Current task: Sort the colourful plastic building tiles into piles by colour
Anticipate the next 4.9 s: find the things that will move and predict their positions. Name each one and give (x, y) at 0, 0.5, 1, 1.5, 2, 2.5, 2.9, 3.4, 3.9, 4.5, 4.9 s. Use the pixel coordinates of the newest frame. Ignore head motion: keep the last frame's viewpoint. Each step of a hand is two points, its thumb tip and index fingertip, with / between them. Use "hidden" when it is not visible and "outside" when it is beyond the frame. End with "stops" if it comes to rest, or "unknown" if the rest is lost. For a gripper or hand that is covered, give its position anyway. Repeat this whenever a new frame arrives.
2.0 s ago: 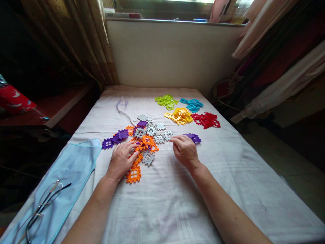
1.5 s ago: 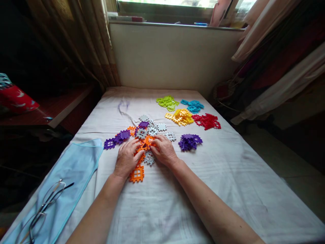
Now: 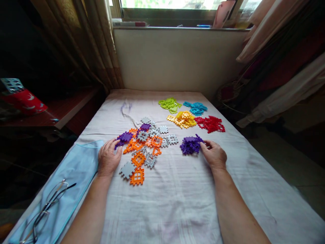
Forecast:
solid purple tile: (126, 137) (127, 136) (160, 147) (169, 149) (206, 145) (203, 144) (206, 147) (206, 147) hidden hidden hidden
solid purple tile: (121, 140) (121, 140) (121, 140) (121, 140) (123, 140) (122, 141) (126, 136) (164, 151) (210, 145) (204, 147) (206, 148)
left hand: (120, 147)/(120, 141) (129, 140)/(124, 133) (156, 155)/(156, 140) (162, 159)/(163, 143) (123, 143)/(121, 133) (123, 145)/(120, 138) (127, 143)/(122, 134) (159, 158)/(160, 145) (125, 145)/(123, 136) (118, 147)/(111, 140) (118, 145)/(108, 137)
right hand: (202, 142)/(202, 142) (207, 141)/(204, 139) (185, 145)/(183, 143) (173, 148)/(171, 144) (211, 141)/(210, 141) (209, 142)/(207, 140) (214, 140)/(210, 137) (167, 153)/(165, 145) (216, 140)/(213, 139) (207, 142)/(205, 141) (212, 141)/(208, 139)

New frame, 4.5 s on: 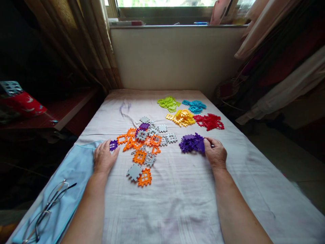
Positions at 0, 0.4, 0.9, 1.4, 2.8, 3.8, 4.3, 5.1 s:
purple window tile: (113, 145) (112, 144) (136, 143) (164, 151) hidden hidden hidden hidden
purple frame tile: hidden hidden hidden hidden (140, 132) (144, 126) (175, 147) hidden
left hand: (117, 147)/(110, 140) (117, 145)/(107, 137) (141, 149)/(132, 134) (167, 161)/(163, 139) (132, 141)/(131, 142) (140, 124)/(138, 123) (173, 145)/(172, 143) (142, 129)/(140, 126)
right hand: (205, 140)/(203, 139) (210, 139)/(206, 136) (186, 143)/(183, 141) (169, 149)/(165, 146) (210, 139)/(206, 137) (206, 138)/(201, 136) (181, 145)/(178, 147) (209, 139)/(207, 140)

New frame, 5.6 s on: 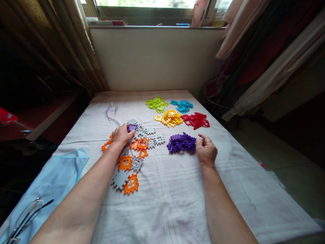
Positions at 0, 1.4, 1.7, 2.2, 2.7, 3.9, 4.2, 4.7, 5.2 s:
pile of purple tiles: (182, 143) (178, 143) (190, 143) (212, 142) (209, 140) stops
solid grey tile: (120, 180) (120, 180) (120, 180) (120, 180) (120, 180) (120, 180) (110, 192) hidden hidden
grey window tile: (160, 140) (160, 140) (160, 140) (160, 140) (160, 140) (149, 144) (149, 142) (149, 143) (168, 136)
left hand: (134, 131)/(128, 126) (155, 145)/(156, 138) (145, 146)/(147, 140) (143, 147)/(145, 141) (133, 159)/(132, 145) (132, 161)/(130, 147) (128, 174)/(126, 155) (135, 153)/(133, 140) (122, 148)/(123, 142)
right hand: (199, 138)/(198, 135) (175, 142)/(174, 138) (165, 145)/(167, 143) (184, 139)/(185, 138) (177, 139)/(175, 137) (157, 147)/(155, 140) (156, 147)/(155, 141) (154, 148)/(154, 143) (171, 140)/(173, 136)

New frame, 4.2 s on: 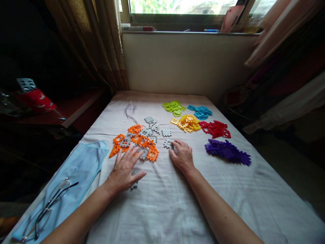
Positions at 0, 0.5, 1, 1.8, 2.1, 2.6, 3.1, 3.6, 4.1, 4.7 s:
solid grey tile: (134, 184) hidden hidden hidden hidden hidden hidden (141, 149) stops
grey window tile: (168, 144) (167, 144) (186, 140) (187, 142) (187, 142) hidden hidden hidden hidden hidden
solid grey tile: (167, 132) (167, 132) (167, 132) (165, 132) (165, 133) (171, 135) (179, 135) (184, 137) (184, 137) hidden
grey cut-out tile: hidden hidden hidden hidden hidden hidden (136, 142) (140, 140) (152, 144) (180, 140)
left hand: (144, 172)/(144, 153) (151, 152)/(149, 138) (139, 145)/(140, 139) (144, 151)/(144, 139) (144, 150)/(145, 145) (142, 147)/(143, 145) (142, 146)/(142, 145) (137, 143)/(137, 141) (145, 147)/(146, 146) (137, 145)/(136, 145)
right hand: (172, 149)/(171, 143) (169, 150)/(169, 145) (188, 145)/(190, 141) (164, 137)/(165, 129) (163, 137)/(165, 130) (170, 139)/(173, 132) (178, 138)/(178, 132) (182, 136)/(180, 131) (160, 146)/(157, 143) (182, 138)/(180, 136)

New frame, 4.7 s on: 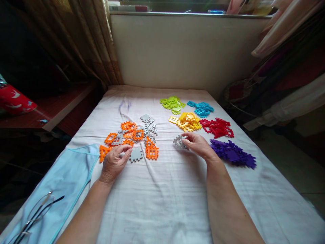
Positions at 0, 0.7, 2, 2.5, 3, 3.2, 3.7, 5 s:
solid grey tile: (136, 155) (136, 155) (184, 143) (187, 145) stops
grey cut-out tile: (118, 139) (118, 139) (118, 139) (118, 139) (120, 144) (120, 144) (119, 144) (158, 146)
left hand: (131, 150)/(131, 149) (139, 160)/(137, 149) (120, 148)/(116, 137) (120, 149)/(118, 141) (122, 149)/(121, 147) (123, 150)/(123, 149) (123, 149)/(117, 141) (150, 162)/(145, 143)
right hand: (181, 140)/(179, 138) (189, 138)/(188, 137) (188, 139)/(184, 138) (189, 140)/(186, 139) (189, 136)/(187, 134) (187, 135)/(184, 134) (185, 135)/(182, 135) (159, 146)/(156, 141)

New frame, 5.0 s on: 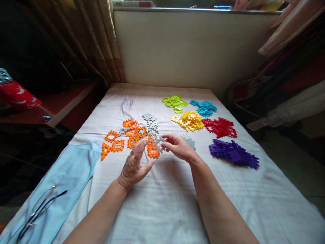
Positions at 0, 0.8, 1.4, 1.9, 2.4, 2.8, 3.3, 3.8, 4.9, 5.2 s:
grey cut-out tile: (160, 144) (186, 139) hidden hidden hidden hidden hidden hidden hidden hidden
orange door tile: (153, 152) (153, 152) (148, 142) (150, 144) (148, 152) (145, 151) (139, 159) (140, 159) (138, 159) (136, 156)
light grey tile: hidden hidden hidden (153, 138) (169, 131) (177, 136) hidden hidden hidden hidden
left hand: (151, 159)/(147, 141) (135, 150)/(136, 144) (142, 154)/(141, 144) (149, 160)/(148, 149) (147, 159)/(149, 147) (147, 158)/(148, 152) (140, 151)/(140, 153) (140, 151)/(141, 153) (138, 150)/(140, 150) (122, 142)/(127, 147)
right hand: (161, 144)/(158, 139) (184, 133)/(182, 130) (153, 146)/(148, 144) (156, 145)/(154, 142) (171, 136)/(171, 136) (179, 136)/(178, 136) (157, 133)/(155, 129) (158, 132)/(157, 125) (184, 132)/(184, 129) (144, 136)/(144, 128)

